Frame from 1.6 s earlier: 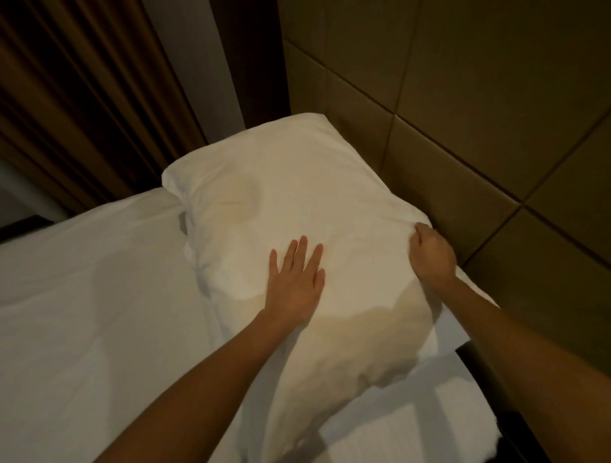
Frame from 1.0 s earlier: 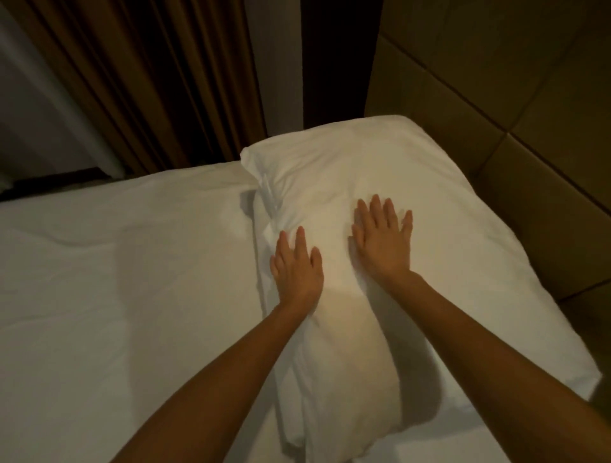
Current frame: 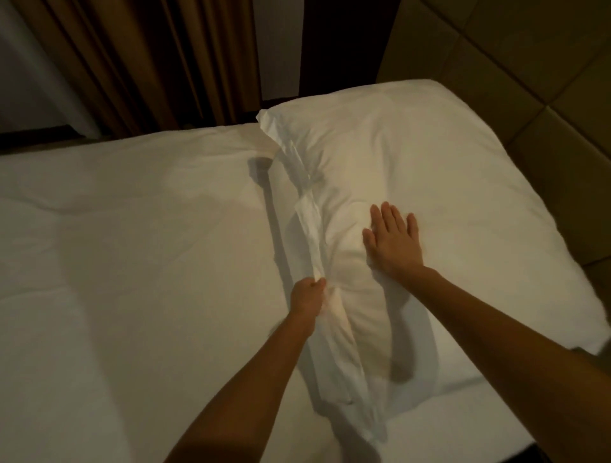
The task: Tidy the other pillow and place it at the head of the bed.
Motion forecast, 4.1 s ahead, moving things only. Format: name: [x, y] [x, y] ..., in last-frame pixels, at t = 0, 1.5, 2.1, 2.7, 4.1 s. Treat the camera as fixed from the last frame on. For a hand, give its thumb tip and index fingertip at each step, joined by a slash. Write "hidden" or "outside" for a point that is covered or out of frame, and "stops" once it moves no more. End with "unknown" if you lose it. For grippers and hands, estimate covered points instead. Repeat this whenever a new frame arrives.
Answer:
plump white pillow: [425, 234] [413, 210] [412, 216] [427, 232] [444, 253]
left hand: [324, 281]/[327, 291] [265, 178]/[262, 183] [265, 217]/[265, 229] [332, 253]/[311, 268] [334, 335]/[331, 341]
right hand: [369, 229]/[377, 206] [343, 172]/[345, 153] [345, 183]/[349, 167] [367, 218]/[368, 199] [387, 267]/[385, 245]

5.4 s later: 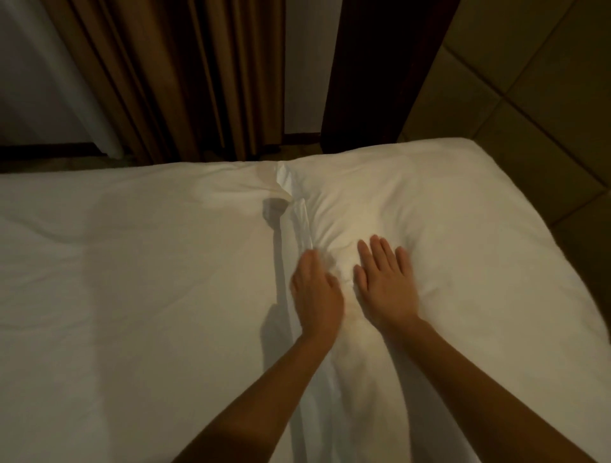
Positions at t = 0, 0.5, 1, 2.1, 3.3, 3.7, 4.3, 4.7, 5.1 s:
plump white pillow: [444, 296] [440, 292] [424, 284] [430, 284] [430, 284] hidden hidden hidden hidden
left hand: [325, 274]/[315, 252] [394, 428]/[381, 386] outside/[408, 431] outside unknown
right hand: [361, 266]/[366, 247] [396, 366]/[401, 348] outside/[422, 441] outside unknown

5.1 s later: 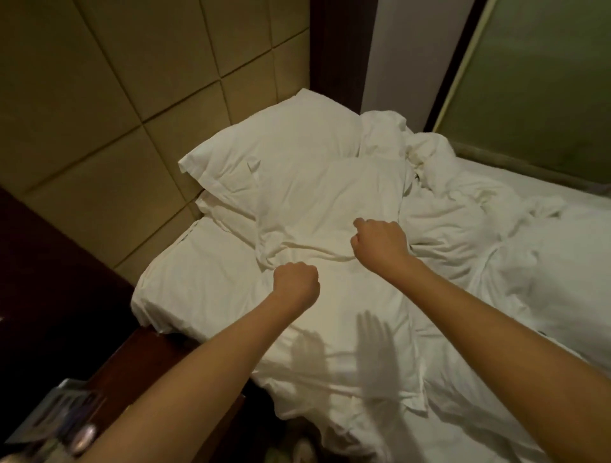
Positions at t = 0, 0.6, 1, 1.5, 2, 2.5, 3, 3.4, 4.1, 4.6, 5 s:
flatter white pillow: [334, 267] [334, 267] [334, 267] [334, 267] [332, 264] [333, 259] [320, 258] [276, 307] outside hidden hidden
left hand: [308, 274]/[306, 275] [319, 206]/[316, 203] [323, 236]/[321, 230] [315, 238]/[282, 219] [309, 228]/[280, 243] [293, 232]/[290, 237] [275, 238]/[273, 242] [192, 313]/[194, 305] outside unknown
right hand: [359, 230]/[360, 227] [355, 252]/[355, 249] [350, 210]/[351, 208] [349, 240]/[375, 222] [353, 240]/[382, 242] [366, 234]/[377, 231] [357, 230]/[365, 225] [297, 246]/[306, 246] outside unknown

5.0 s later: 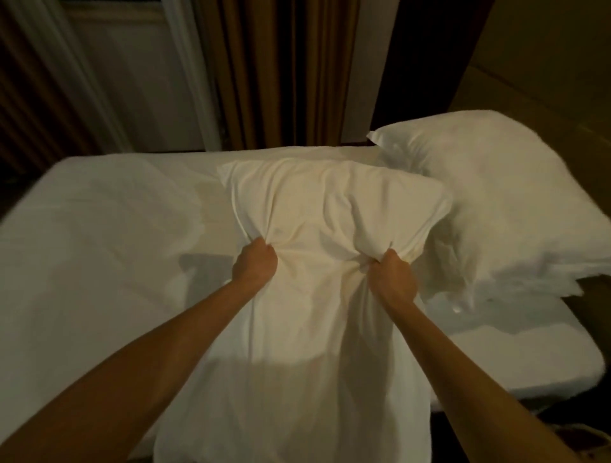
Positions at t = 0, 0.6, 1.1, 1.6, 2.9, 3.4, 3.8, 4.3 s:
flatter white pillow: [315, 305] [277, 261] [271, 250] [275, 242] [280, 259] stops
left hand: [264, 245]/[260, 249] [237, 229]/[224, 220] [257, 214]/[251, 214] [274, 205]/[269, 209] [272, 201]/[272, 199] [244, 201]/[243, 200] [266, 218]/[262, 211] [245, 215]/[240, 213]
right hand: [380, 261]/[386, 260] [311, 229]/[317, 216] [282, 221]/[289, 211] [282, 204]/[286, 198] [273, 197]/[277, 201] [307, 195]/[313, 193] [279, 216]/[284, 208] [309, 221]/[320, 219]

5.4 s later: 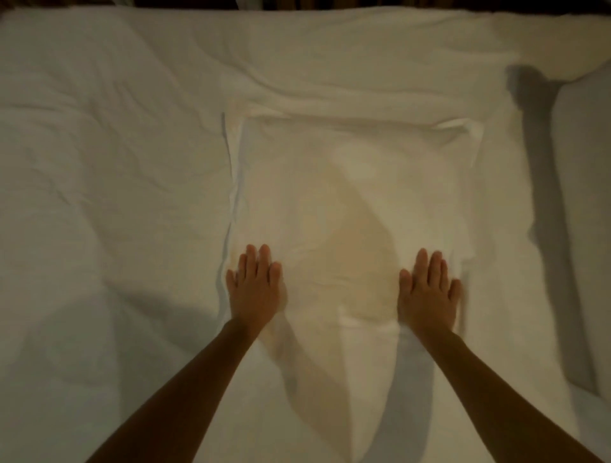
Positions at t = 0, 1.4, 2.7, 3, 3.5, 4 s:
flatter white pillow: [344, 286] [339, 315] [334, 319] [341, 298] [344, 290] [346, 342]
left hand: [275, 266]/[264, 251] [302, 412]/[287, 380] [279, 268]/[253, 249] [268, 250]/[237, 247] [275, 250]/[270, 268] [262, 290]/[262, 287]
right hand: [408, 273]/[427, 254] [377, 424]/[405, 391] [408, 299]/[453, 292] [401, 284]/[466, 288] [402, 288]/[431, 288] [432, 321]/[462, 323]

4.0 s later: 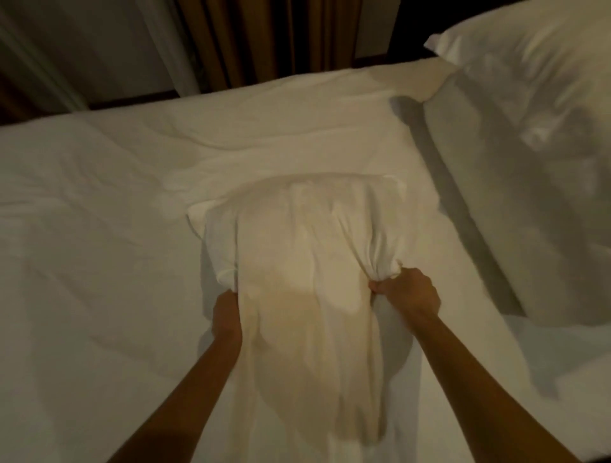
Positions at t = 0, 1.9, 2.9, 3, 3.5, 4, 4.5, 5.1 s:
flatter white pillow: [310, 320] outside outside outside outside outside outside outside
left hand: [231, 295]/[233, 297] outside outside/[572, 66] outside outside/[606, 84] outside outside outside
right hand: [369, 281]/[396, 279] outside outside outside outside outside outside outside

